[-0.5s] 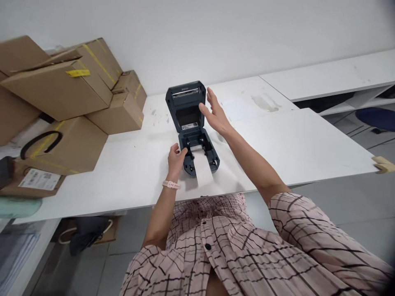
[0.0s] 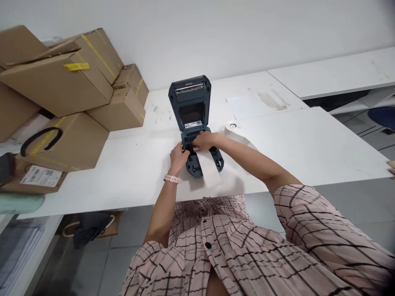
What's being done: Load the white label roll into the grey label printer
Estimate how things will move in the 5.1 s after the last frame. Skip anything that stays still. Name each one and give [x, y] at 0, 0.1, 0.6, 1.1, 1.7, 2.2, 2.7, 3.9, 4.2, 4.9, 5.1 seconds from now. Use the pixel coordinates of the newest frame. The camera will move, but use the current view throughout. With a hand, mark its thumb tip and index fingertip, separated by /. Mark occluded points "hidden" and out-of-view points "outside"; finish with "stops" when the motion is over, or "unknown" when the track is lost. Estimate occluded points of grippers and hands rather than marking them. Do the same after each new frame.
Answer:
grey label printer: [196, 132] [196, 132] [196, 132] [196, 132] [196, 132] [196, 132] [196, 132] [197, 132] [201, 147] stops
large white label roll: [232, 129] [232, 129] [232, 129] [232, 129] [229, 127] [198, 141] stops
small paper roll with black core: [199, 149] [198, 150] [323, 111] [281, 127] [256, 137] stops
left hand: [188, 152]/[187, 143] [186, 152]/[187, 143] [186, 151]/[182, 141] [186, 151]/[180, 142] [186, 150]/[182, 141] [185, 150]/[184, 141] [186, 149]/[183, 141] [200, 165]/[185, 153] [182, 160]/[177, 154] [195, 161]/[189, 153] [198, 175]/[190, 172]
right hand: [201, 149]/[196, 151] [200, 151]/[192, 151] [312, 126]/[307, 114] unknown

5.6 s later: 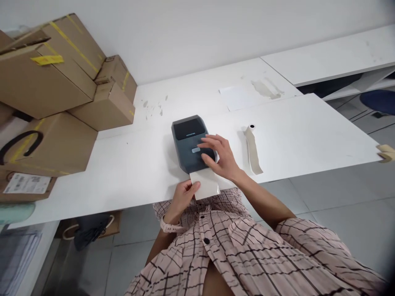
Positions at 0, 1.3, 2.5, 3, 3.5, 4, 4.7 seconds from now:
grey label printer: [193, 144] [188, 128] stops
large white label roll: [191, 140] [191, 140] [199, 128] [224, 120] stops
small paper roll with black core: [251, 129] [251, 129] [251, 129] [251, 129] [249, 127] [190, 139] [191, 145]
left hand: [200, 181]/[199, 190] [176, 146]/[172, 142] [180, 149]/[178, 143] [180, 149]/[179, 144] [180, 149]/[178, 143] [180, 148]/[179, 143] [182, 147]/[178, 142]
right hand: [203, 157]/[200, 141] [197, 96]/[195, 79] [205, 139]/[182, 112] [225, 127]/[219, 105] [247, 133]/[242, 128] [190, 144]/[184, 135] [201, 174]/[193, 163]

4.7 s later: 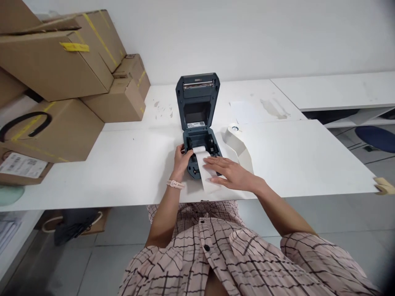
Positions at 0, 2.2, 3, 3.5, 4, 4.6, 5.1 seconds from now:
grey label printer: [198, 131] [203, 150] [204, 150] [204, 150] [205, 144] [199, 131] [199, 131]
left hand: [191, 150]/[187, 145] [201, 161]/[191, 149] [214, 179]/[208, 189] [182, 170]/[182, 168] [184, 151]/[184, 142] [195, 148]/[185, 138] [190, 150]/[179, 135]
right hand: [210, 181]/[201, 168] [220, 158]/[220, 145] [220, 158]/[219, 145] [205, 166]/[201, 157] [230, 148]/[229, 128] [211, 90]/[217, 71] [201, 148]/[197, 150]

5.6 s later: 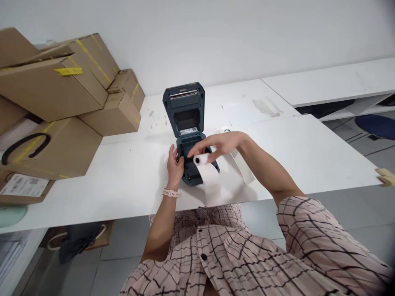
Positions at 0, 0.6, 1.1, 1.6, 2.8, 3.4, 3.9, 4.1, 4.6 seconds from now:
grey label printer: [190, 137] [190, 137] [190, 137] [190, 137] [190, 137] [190, 138] [196, 154] stops
large white label roll: [226, 131] [226, 131] [226, 131] [214, 126] [193, 151] [193, 151] hidden hidden hidden
small paper roll with black core: [201, 160] [265, 148] [248, 148] stops
right hand: [209, 163]/[190, 158] [263, 153]/[260, 146] [243, 138]/[234, 126] [209, 142]/[198, 127] [195, 184]/[188, 172] [201, 82]/[200, 78] [208, 153]/[207, 145] [208, 163]/[214, 148] [209, 165]/[213, 150]

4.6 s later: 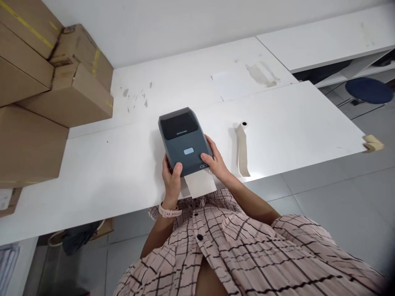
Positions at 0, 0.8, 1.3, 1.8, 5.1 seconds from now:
grey label printer: [185, 143] [184, 145] [184, 145] [185, 145] [177, 118]
small paper roll with black core: [243, 126] [243, 126] [243, 126] [243, 126] [183, 141]
left hand: [178, 161]/[171, 148] [186, 183]/[185, 193] [182, 169]/[163, 153] [168, 171]/[162, 153] [173, 147]/[172, 135]
right hand: [201, 154]/[203, 134] [197, 161]/[194, 144] [191, 169]/[187, 154] [211, 162]/[211, 140] [182, 147]/[175, 141]

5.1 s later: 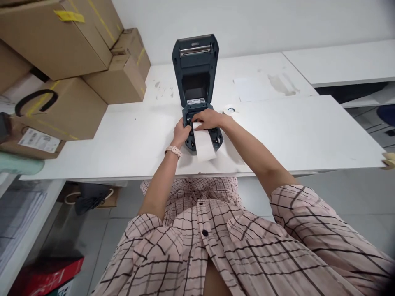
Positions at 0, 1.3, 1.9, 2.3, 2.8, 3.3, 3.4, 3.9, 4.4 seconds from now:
grey label printer: [198, 106] [198, 106] [198, 106] [198, 104] [201, 124] stops
left hand: [189, 129]/[191, 119] [194, 123]/[189, 117] [195, 124]/[188, 117] [198, 146]/[187, 135] [187, 123]/[180, 117] [195, 136]/[189, 130] [195, 146]/[188, 142] [209, 154]/[202, 164] [185, 129]/[184, 120]
right hand: [197, 130]/[192, 124] [203, 146]/[195, 142] [206, 148]/[200, 144] [237, 27]/[222, 29] [217, 124]/[220, 119] [214, 130]/[220, 118] [215, 130]/[219, 118] [212, 130]/[214, 114] [217, 134]/[220, 119]

